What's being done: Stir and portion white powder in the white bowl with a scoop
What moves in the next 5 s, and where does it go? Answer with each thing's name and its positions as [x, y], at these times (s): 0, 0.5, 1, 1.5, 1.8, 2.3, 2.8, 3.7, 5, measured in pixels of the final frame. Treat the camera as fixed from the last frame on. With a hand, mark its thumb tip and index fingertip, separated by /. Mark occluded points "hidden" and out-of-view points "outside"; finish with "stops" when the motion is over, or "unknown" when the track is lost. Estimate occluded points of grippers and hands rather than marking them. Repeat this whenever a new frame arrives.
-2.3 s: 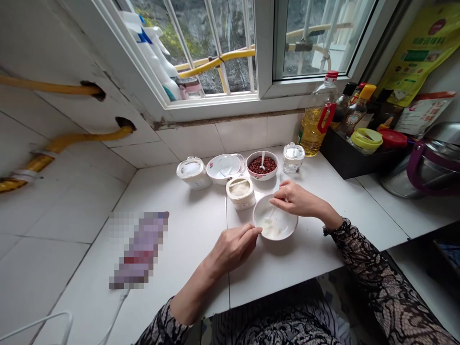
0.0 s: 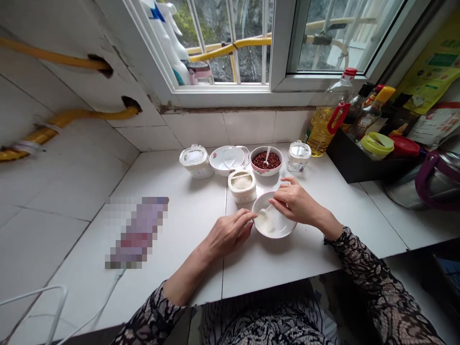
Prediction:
small white plastic scoop: [267, 210] [268, 214] [272, 206] [262, 171] [250, 182] [274, 207] [275, 209] [268, 211] [253, 173]
left hand: [249, 223]/[257, 217] [251, 226]/[258, 222] [251, 227]/[256, 225] stops
right hand: [272, 200]/[281, 210] [271, 202]/[285, 214] [278, 190]/[290, 204] [273, 160]/[278, 178] [255, 181]/[263, 188] [277, 196]/[288, 208] [281, 195]/[295, 209] [275, 198]/[285, 213] [266, 166]/[273, 180]

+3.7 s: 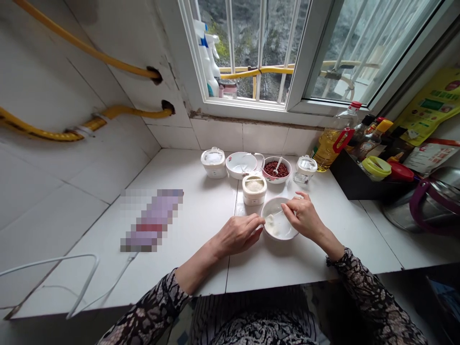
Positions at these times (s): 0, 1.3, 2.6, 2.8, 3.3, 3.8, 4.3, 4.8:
small white plastic scoop: [275, 215] [268, 179] [285, 210] [286, 208] [264, 178] [279, 196] [278, 216] [279, 215]
right hand: [283, 204]/[291, 218] [281, 174]/[284, 187] [294, 196]/[304, 214] [296, 194]/[304, 212] [274, 175]/[278, 187] [290, 186]/[296, 201] [284, 205]/[294, 220] [286, 204]/[295, 219]

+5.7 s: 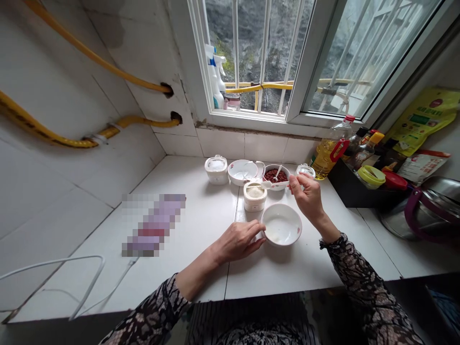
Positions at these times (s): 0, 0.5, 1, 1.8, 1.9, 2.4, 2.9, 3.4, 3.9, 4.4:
small white plastic scoop: [277, 184] [269, 189] [283, 216] [282, 218] [281, 217] [269, 183] [265, 188] [275, 217] [277, 221] [276, 225]
right hand: [290, 176]/[292, 193] [283, 184]/[285, 196] [289, 208]/[297, 221] [291, 205]/[297, 222] [291, 203]/[299, 222] [280, 174]/[283, 190] [274, 183]/[277, 195] [280, 208]/[286, 219] [284, 213]/[290, 224] [280, 214]/[288, 230]

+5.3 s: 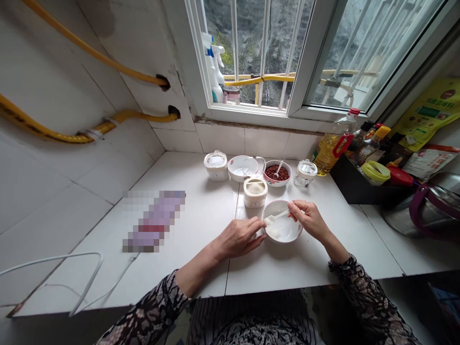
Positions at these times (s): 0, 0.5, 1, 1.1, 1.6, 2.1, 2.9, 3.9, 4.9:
small white plastic scoop: [277, 217] [277, 217] [276, 216] [277, 215] [276, 215] [276, 215] [276, 215] [263, 186] [261, 189]
right hand: [287, 203]/[294, 221] [286, 203]/[293, 221] [287, 203]/[292, 220] [287, 202]/[293, 220] [286, 202]/[292, 220] [286, 203]/[292, 220] [287, 202]/[294, 220] [267, 185]/[272, 192] [263, 185]/[270, 192]

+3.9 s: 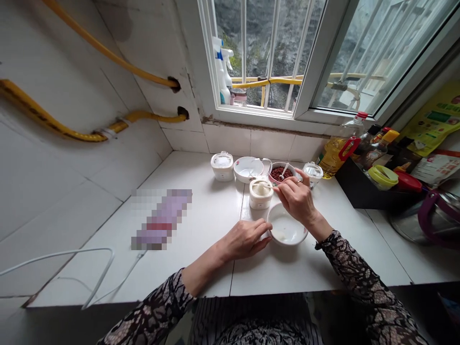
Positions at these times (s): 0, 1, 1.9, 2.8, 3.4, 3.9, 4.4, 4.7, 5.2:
small white plastic scoop: [269, 188] [267, 190] [286, 227] [287, 217] [293, 213] [284, 193] [274, 187] [284, 203] [282, 217]
right hand: [274, 187]/[278, 194] [269, 187]/[276, 194] [287, 213]/[299, 226] [294, 201]/[303, 218] [301, 195]/[303, 212] [297, 184]/[297, 201] [284, 190]/[284, 197] [294, 193]/[300, 207] [287, 205]/[296, 219]

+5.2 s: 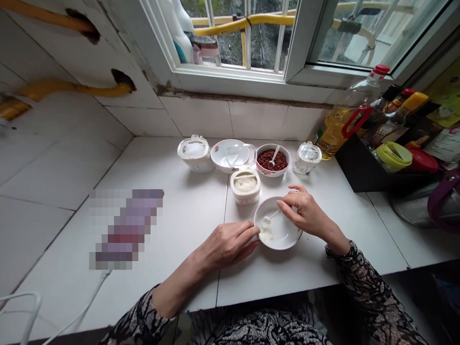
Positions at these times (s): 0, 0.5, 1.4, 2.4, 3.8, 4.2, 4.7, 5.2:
small white plastic scoop: [272, 217] [274, 211] [268, 186] [279, 217] [280, 213] [269, 218] [278, 218] [275, 180]
right hand: [278, 202]/[290, 217] [283, 192]/[293, 211] [284, 184]/[288, 197] [288, 204]/[303, 221] [291, 203]/[302, 218] [276, 207]/[288, 224] [291, 204]/[301, 225] [295, 168]/[298, 192]

